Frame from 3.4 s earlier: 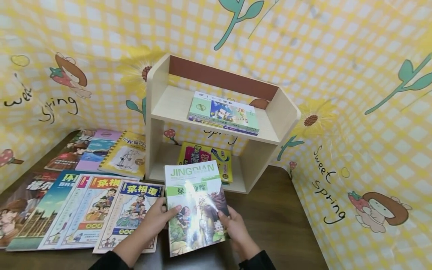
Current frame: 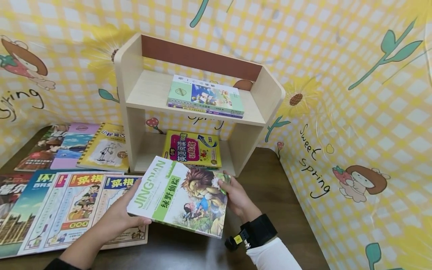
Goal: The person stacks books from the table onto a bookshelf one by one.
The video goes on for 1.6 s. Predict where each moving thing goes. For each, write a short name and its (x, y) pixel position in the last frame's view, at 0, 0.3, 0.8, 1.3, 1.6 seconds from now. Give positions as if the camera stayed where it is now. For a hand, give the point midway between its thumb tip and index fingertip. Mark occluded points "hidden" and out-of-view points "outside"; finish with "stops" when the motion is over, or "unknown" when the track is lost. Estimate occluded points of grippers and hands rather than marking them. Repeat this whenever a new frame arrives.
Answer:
green and white lion book: (181, 195) (179, 181) (181, 169) (197, 124) (202, 112)
left hand: (140, 196) (139, 188) (136, 179) (154, 131) (164, 115)
right hand: (214, 174) (213, 175) (220, 182) (234, 144) (236, 129)

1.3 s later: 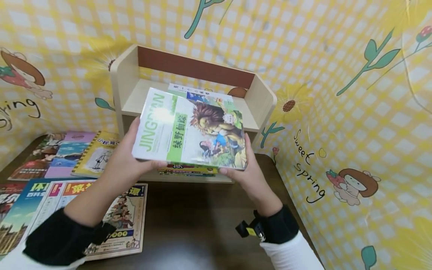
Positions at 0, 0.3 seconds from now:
green and white lion book: (191, 129) (196, 117)
left hand: (149, 137) (159, 121)
right hand: (228, 149) (230, 134)

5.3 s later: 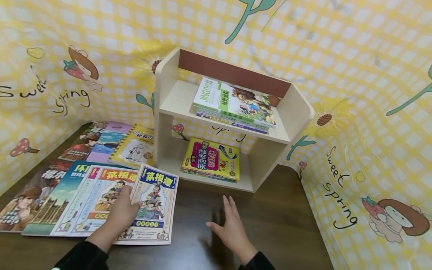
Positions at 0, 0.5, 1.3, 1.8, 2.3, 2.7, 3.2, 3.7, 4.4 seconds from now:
cartoon book with blue title banner: (150, 204) (179, 200) (191, 195) (198, 215) (202, 218) (203, 207) (197, 187) (201, 180) (205, 176)
left hand: (131, 193) (159, 190) (169, 189) (164, 188) (172, 202) (172, 198) (168, 186) (175, 178) (183, 176)
right hand: (209, 207) (200, 194) (211, 199) (217, 208) (222, 206) (228, 195) (216, 195) (216, 191) (218, 187)

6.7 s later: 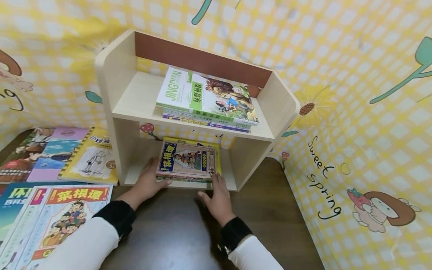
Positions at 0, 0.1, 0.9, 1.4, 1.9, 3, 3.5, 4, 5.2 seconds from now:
cartoon book with blue title banner: (187, 160) (198, 198) stops
cartoon book with orange title banner: (66, 224) (66, 224) (66, 224) (73, 223) (74, 223) (171, 192) (183, 201) (181, 221) (178, 202)
left hand: (159, 168) (154, 172) (52, 222) (40, 238) (34, 233) (145, 202) (142, 194) (149, 188) (138, 200)
right hand: (201, 182) (200, 189) (189, 229) (184, 236) (186, 233) (186, 210) (199, 208) (201, 213) (214, 185)

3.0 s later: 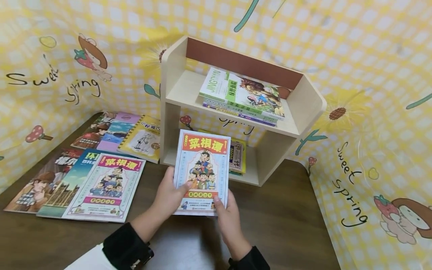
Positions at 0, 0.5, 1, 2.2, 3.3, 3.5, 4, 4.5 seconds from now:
cartoon book with orange title banner: (201, 173) (210, 183) (207, 198) (207, 182) (229, 128) (233, 121) (238, 114) (242, 102)
left hand: (181, 175) (178, 169) (184, 166) (176, 173) (194, 127) (199, 119) (208, 111) (212, 101)
right hand: (212, 188) (223, 189) (225, 194) (238, 171) (258, 148) (261, 140) (264, 129) (265, 112)

